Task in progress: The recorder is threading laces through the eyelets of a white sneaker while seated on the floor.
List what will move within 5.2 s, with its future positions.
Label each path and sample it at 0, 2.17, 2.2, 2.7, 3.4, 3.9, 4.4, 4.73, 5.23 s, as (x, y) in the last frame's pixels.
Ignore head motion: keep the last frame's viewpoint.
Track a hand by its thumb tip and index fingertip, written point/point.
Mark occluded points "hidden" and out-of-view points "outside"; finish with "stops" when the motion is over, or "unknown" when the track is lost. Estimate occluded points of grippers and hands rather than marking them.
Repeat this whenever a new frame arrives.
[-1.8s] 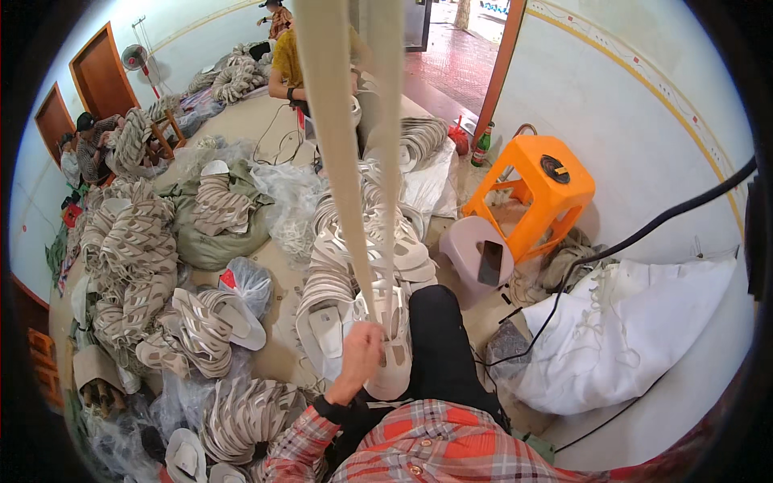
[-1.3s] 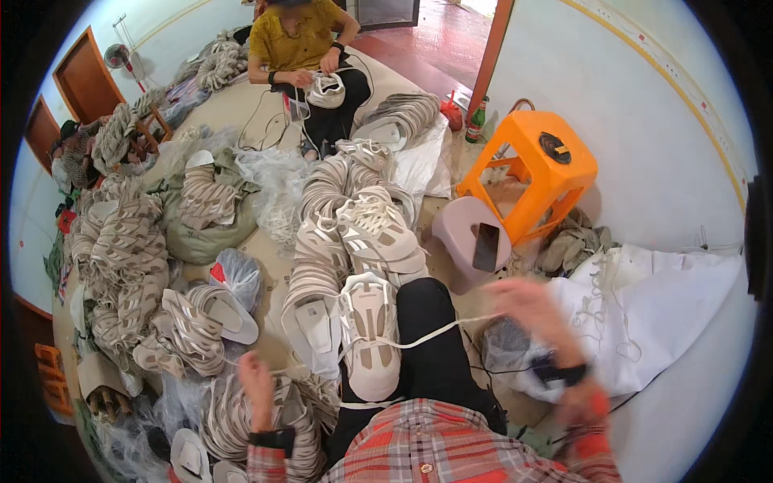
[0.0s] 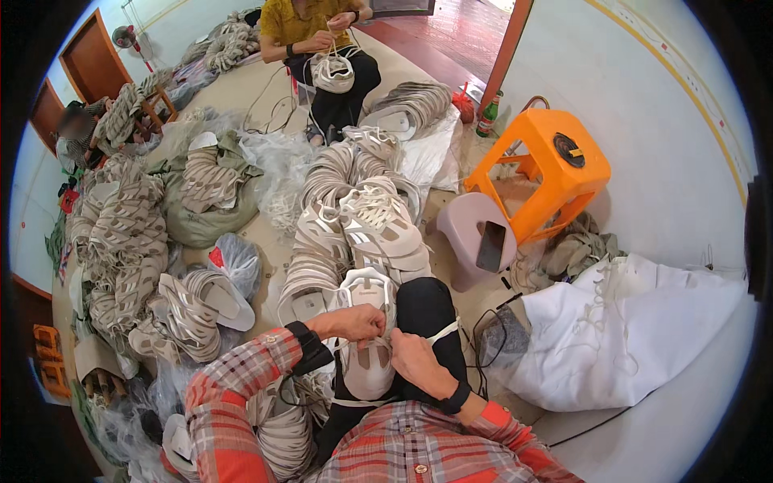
flat cream shoelace: (386, 337) (298, 291) (296, 294) (344, 323) (301, 355) (288, 370) (344, 335) (361, 340) (361, 335)
left hand: (375, 332)/(379, 335) (103, 138)/(115, 122) (135, 168)/(145, 154) (356, 352)/(358, 341) (281, 365)/(285, 371) (184, 454)/(185, 456) (198, 340)/(203, 335) (352, 342)/(353, 342) (361, 343)/(358, 340)
right hand: (395, 348)/(398, 341) (368, 324)/(383, 323) (368, 325)/(383, 324) (325, 287)/(333, 297) (318, 346)/(323, 348) (365, 291)/(375, 299) (337, 409)/(336, 404) (368, 330)/(372, 334) (368, 334)/(360, 337)

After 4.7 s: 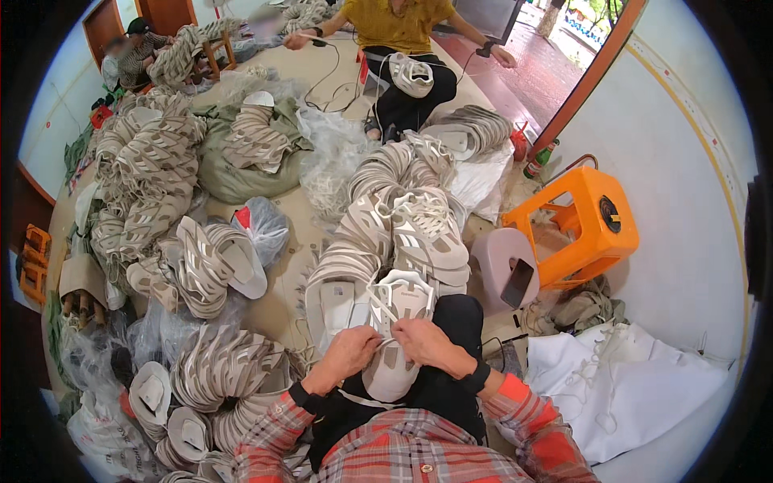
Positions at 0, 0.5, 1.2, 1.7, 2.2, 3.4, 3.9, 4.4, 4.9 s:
flat cream shoelace: (386, 339) (388, 335) (390, 334) (398, 327) (411, 324) (404, 337) (413, 332) (412, 339) (402, 333)
left hand: (377, 340)/(376, 340) (384, 342)/(382, 339) (392, 343)/(386, 346) (381, 342)/(379, 339) (363, 342)/(359, 349) (370, 337)/(373, 330) (408, 327)/(407, 326) (409, 330)/(406, 327) (390, 296)/(387, 285)
right hand: (397, 331)/(399, 336) (398, 336)/(387, 337) (400, 338)/(400, 339) (436, 275)/(436, 266) (510, 262)/(509, 259) (438, 334)/(441, 327) (419, 342)/(423, 335) (424, 342)/(429, 336) (426, 345)/(430, 347)

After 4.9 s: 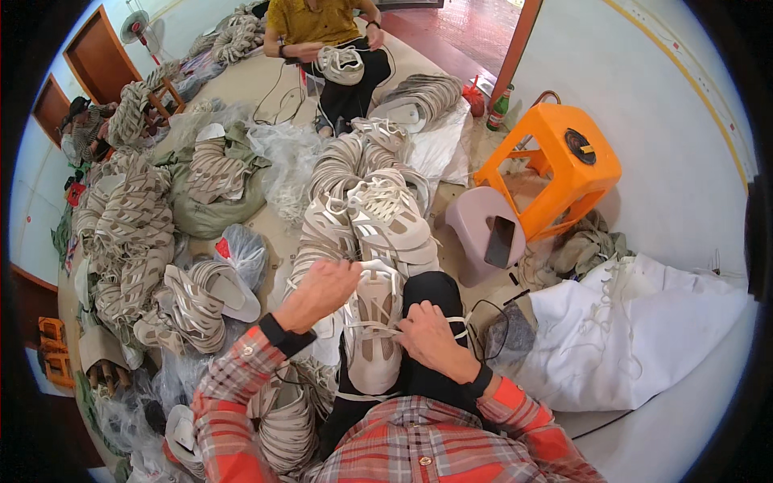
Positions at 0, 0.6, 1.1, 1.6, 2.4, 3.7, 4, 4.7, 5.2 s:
flat cream shoelace: (377, 326) (381, 323) (342, 322) (299, 302) (355, 316) (361, 312) (360, 315) (407, 308) (398, 318)
left hand: (356, 292)/(351, 282) (357, 322)/(356, 331) (156, 281)/(156, 294) (31, 212)/(32, 209) (348, 319)/(344, 319) (258, 308)/(268, 293) (256, 313)/(251, 285) (344, 319)/(349, 304) (380, 312)/(380, 306)
right hand: (404, 333)/(409, 334) (408, 311)/(420, 312) (409, 360)/(419, 355) (341, 315)/(352, 322) (366, 319)/(364, 315) (458, 241)/(457, 236) (434, 237)/(428, 239) (629, 243)/(625, 239) (425, 301)/(421, 294)

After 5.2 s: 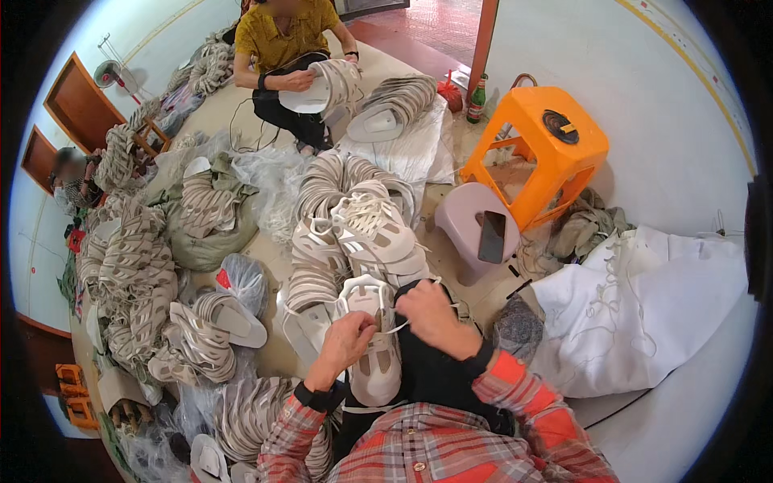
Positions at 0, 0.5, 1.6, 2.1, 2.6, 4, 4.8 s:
white and beige sneaker upper: (371, 341) (367, 343) (368, 343) (356, 348) (351, 348) (361, 348) (359, 349)
flat cream shoelace: (389, 331) (378, 323) (365, 327) (329, 328) (344, 339) (372, 331) (369, 332)
left hand: (370, 327)/(370, 321) (375, 321)/(381, 316) (291, 312)/(295, 318) (70, 314)/(72, 310) (309, 256)/(318, 253) (367, 294)/(373, 276) (360, 291)/(365, 278)
right hand: (414, 310)/(409, 304) (393, 326)/(390, 317) (409, 313)/(417, 311) (379, 315)/(378, 316) (288, 57)/(269, 81) (380, 317)/(379, 307) (365, 322)/(352, 314)

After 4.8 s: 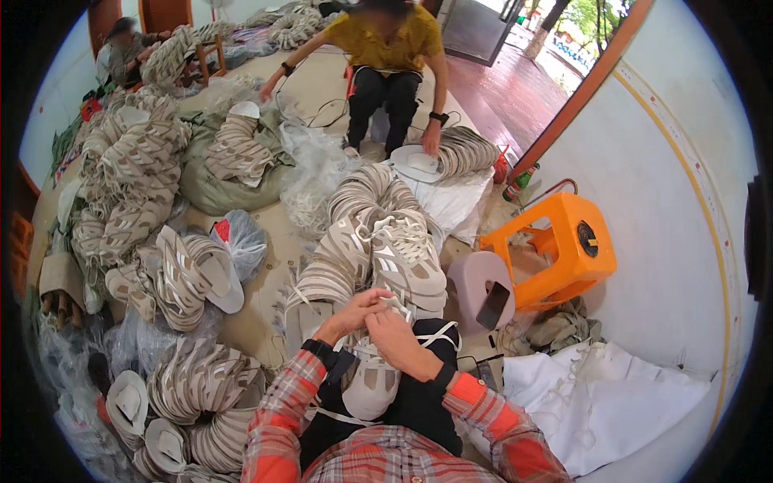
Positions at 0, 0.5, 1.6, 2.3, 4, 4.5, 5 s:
flat cream shoelace: (376, 347) (392, 348) (387, 341) (326, 338) (365, 346) (360, 343) (382, 334)
left hand: (382, 306)/(390, 295) (379, 337)/(378, 330) (370, 334)/(366, 328) (222, 332)/(220, 331) (357, 332)/(350, 333) (354, 334)/(348, 336) (314, 305)/(326, 301)
right hand: (378, 336)/(370, 324) (307, 467)/(293, 459) (408, 342)/(407, 350) (355, 335)/(363, 344) (372, 325)/(367, 331) (366, 335)/(366, 341) (461, 281)/(459, 278)

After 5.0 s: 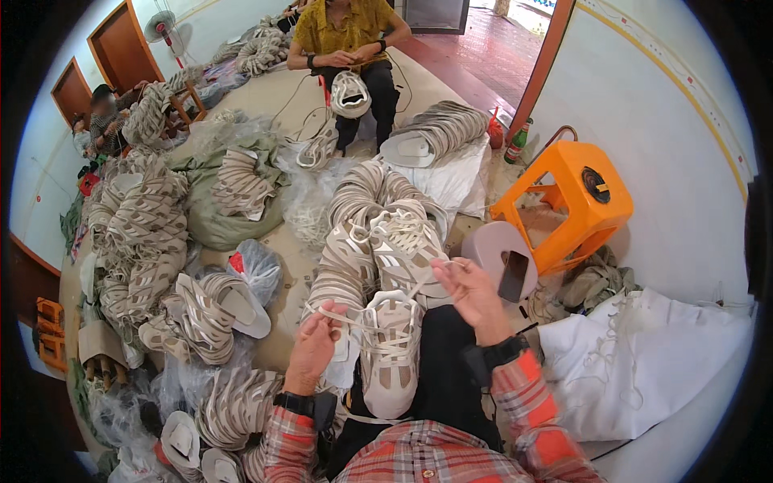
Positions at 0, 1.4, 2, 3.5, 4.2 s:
left hand: (316, 318)/(327, 313) (403, 323)/(404, 318) (348, 303)/(345, 300) (294, 274)/(297, 275) (369, 323)/(364, 323)
right hand: (459, 265)/(457, 262) (419, 327)/(419, 320) (405, 330)/(406, 323) (351, 376)/(344, 369) (391, 317)/(386, 313)

